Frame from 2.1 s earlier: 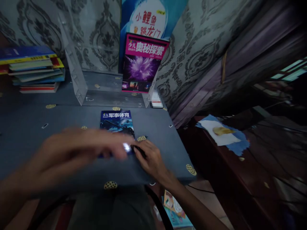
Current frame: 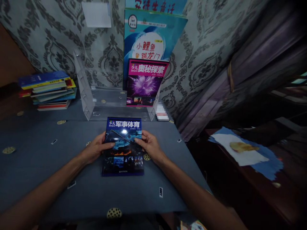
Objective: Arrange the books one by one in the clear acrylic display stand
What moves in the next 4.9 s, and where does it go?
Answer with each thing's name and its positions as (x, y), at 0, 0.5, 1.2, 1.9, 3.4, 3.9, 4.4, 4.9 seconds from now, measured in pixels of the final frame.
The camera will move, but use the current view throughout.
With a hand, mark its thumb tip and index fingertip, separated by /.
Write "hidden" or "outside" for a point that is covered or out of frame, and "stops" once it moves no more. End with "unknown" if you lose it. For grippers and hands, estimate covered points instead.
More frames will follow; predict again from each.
dark blue book with tank cover: (123, 146) (123, 145) (127, 148) (124, 143) (128, 125) (130, 130) stops
left hand: (117, 143)/(119, 132) (116, 143)/(118, 132) (120, 145)/(123, 134) (118, 140)/(119, 131) (120, 133)/(118, 121) (118, 137)/(118, 127) (118, 139)/(118, 133) (117, 137)/(118, 134)
right hand: (133, 139)/(134, 135) (134, 143)/(131, 138) (147, 121)/(144, 127) (143, 127)/(139, 135) (140, 134)/(137, 132) (143, 135)/(140, 136) (145, 135)/(145, 140) (144, 136)/(145, 140)

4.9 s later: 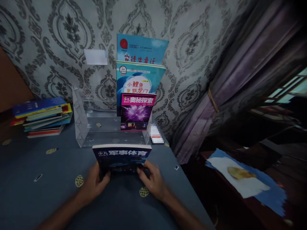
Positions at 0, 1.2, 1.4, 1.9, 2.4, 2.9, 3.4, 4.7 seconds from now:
dark blue book with tank cover: (122, 161) (115, 157) (114, 152) (119, 143) (128, 137) (137, 109) (139, 107) (136, 114)
left hand: (109, 169)/(111, 164) (109, 165)/(103, 165) (109, 162)/(104, 157) (113, 153)/(108, 150) (118, 146)/(115, 142) (122, 123)/(119, 115) (123, 118)/(122, 111) (123, 118)/(119, 117)
right hand: (138, 167)/(139, 173) (136, 166)/(133, 164) (135, 162)/(131, 158) (137, 151)/(134, 142) (142, 144)/(140, 137) (150, 121)/(149, 115) (149, 116)/(149, 114) (152, 118)/(151, 109)

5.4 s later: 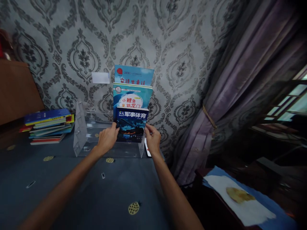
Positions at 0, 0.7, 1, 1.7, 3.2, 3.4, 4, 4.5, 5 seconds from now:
left hand: (118, 129)/(115, 128) (118, 128)/(116, 127) (117, 128)/(116, 128) (117, 129)/(115, 128) (92, 142)/(98, 139) (86, 143)/(93, 141) (72, 139)/(79, 138) (91, 138)/(97, 136) (117, 125)/(116, 127)
right hand: (145, 127)/(143, 124) (146, 128)/(143, 125) (145, 128)/(143, 125) (145, 128)/(143, 125) (145, 130)/(148, 126) (145, 131)/(148, 129) (135, 133)/(136, 127) (135, 132)/(137, 124) unknown

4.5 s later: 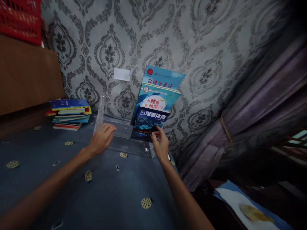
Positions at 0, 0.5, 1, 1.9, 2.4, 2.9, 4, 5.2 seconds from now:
left hand: (112, 132)/(118, 131) (136, 123)/(134, 124) (136, 120)/(134, 125) (135, 120)/(134, 124) (136, 120)/(134, 125) (137, 121)/(134, 125) (81, 111)/(83, 112) (67, 109)/(71, 111)

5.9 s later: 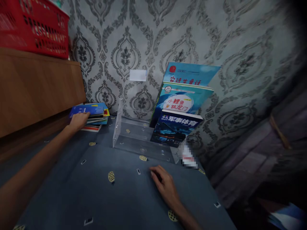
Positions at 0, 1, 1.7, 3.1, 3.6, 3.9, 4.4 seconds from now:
thin royal blue booklet: hidden (90, 131) (88, 151) (121, 178) stops
right hand: (152, 171)/(148, 172) (151, 172)/(147, 173) (150, 172)/(147, 173) (111, 191)/(111, 171) (137, 185)/(138, 168) (137, 184)/(138, 168) outside/(102, 195)

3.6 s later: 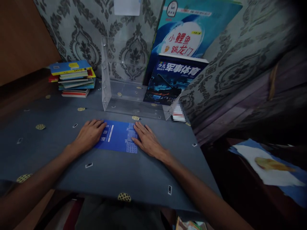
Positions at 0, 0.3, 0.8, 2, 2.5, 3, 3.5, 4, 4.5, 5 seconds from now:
thin royal blue booklet: (117, 136) (114, 136) (114, 136) (114, 135) (127, 142) (127, 145) (126, 145) (127, 145) (133, 166) (134, 165)
left hand: (102, 130)/(108, 126) (108, 151)/(119, 147) (87, 150)/(96, 146) (99, 143)/(105, 144) (113, 122)/(112, 120) (111, 136)/(115, 132) (115, 134)/(116, 130) (114, 133)/(113, 128) (120, 163)/(111, 163) (131, 148)/(135, 135)
right hand: (131, 138)/(132, 126) (131, 138)/(132, 126) (98, 171)/(99, 148) (133, 152)/(127, 144) (147, 130)/(149, 123) (106, 153)/(111, 133) (139, 157)/(143, 138) (146, 162)/(144, 152) (146, 134)/(145, 135) (136, 162)/(138, 142)

